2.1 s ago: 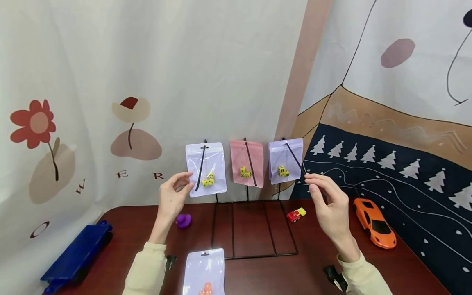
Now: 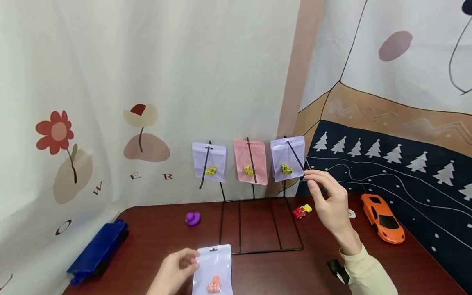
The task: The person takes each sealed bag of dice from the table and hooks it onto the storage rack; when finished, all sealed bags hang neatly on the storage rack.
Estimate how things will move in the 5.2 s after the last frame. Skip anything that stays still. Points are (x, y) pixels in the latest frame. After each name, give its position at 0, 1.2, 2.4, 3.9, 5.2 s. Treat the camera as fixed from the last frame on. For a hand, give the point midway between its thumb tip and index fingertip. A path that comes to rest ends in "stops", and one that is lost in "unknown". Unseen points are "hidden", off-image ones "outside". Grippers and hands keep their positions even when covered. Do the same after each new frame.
purple bag with orange dice: (212, 273) (214, 274) (216, 256) (202, 214) (205, 198)
left hand: (192, 262) (191, 283) (195, 260) (177, 225) (183, 209)

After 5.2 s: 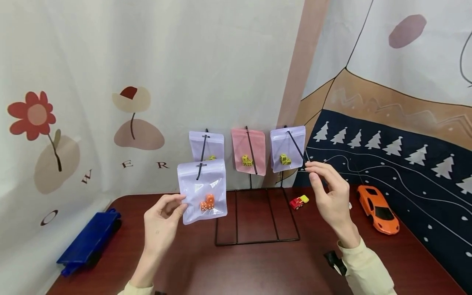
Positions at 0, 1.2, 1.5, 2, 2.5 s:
purple bag with orange dice: (203, 191) (204, 172) (206, 169) (206, 164) (208, 159)
left hand: (179, 201) (182, 180) (185, 175) (186, 170) (188, 167)

